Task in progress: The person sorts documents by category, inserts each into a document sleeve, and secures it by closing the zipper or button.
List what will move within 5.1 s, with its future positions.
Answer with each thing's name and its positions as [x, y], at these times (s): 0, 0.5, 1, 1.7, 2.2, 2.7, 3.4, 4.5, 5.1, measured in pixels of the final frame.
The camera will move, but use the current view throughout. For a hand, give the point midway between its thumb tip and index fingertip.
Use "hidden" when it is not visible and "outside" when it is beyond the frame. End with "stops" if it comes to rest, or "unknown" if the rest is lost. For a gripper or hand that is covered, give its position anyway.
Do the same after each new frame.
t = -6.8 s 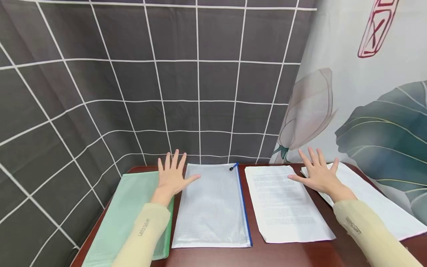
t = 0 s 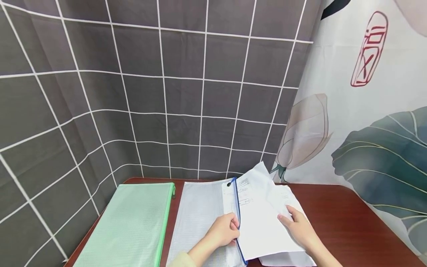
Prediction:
white paper with handwritten diagrams: [260, 216] [249, 217] [246, 220] [230, 218] [217, 220] [211, 222] [203, 211] stops
left hand: [240, 234] [241, 232] [238, 232] [240, 230] [243, 230] [242, 229] [241, 230] [238, 237] [231, 193]
right hand: [286, 212] [273, 214] [276, 213] [260, 216] [250, 219] [244, 220] [248, 185] [239, 184] [239, 185]

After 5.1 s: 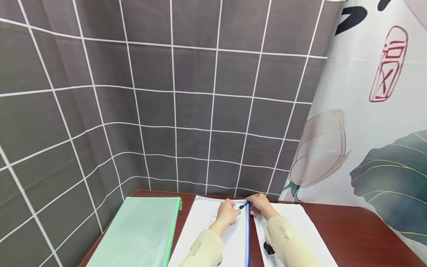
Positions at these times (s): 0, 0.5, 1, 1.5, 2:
left hand: [240, 211] [246, 210] [248, 217] [248, 228] [244, 227]

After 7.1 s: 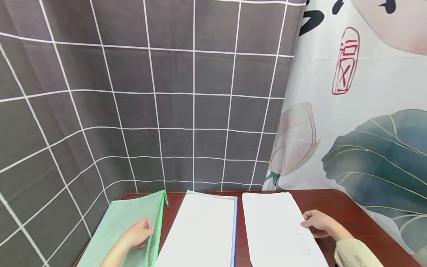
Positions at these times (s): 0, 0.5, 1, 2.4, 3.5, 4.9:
green zippered document sleeve: [123, 231] [122, 232] [124, 233] [135, 235] [143, 236] [140, 236]
white paper with printed text: [279, 229] [265, 224] [249, 217] [193, 229] [142, 235] [135, 239]
left hand: [152, 232] [149, 223] [153, 220] [169, 228] [178, 227] [171, 242]

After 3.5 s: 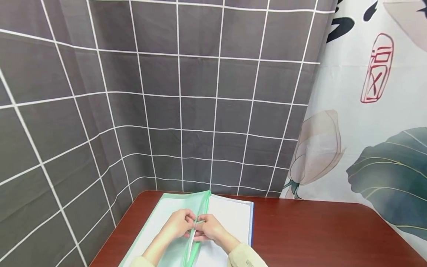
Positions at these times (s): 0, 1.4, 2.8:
left hand: [196, 225] [189, 239] [209, 211]
right hand: [195, 228] [208, 199] [210, 204]

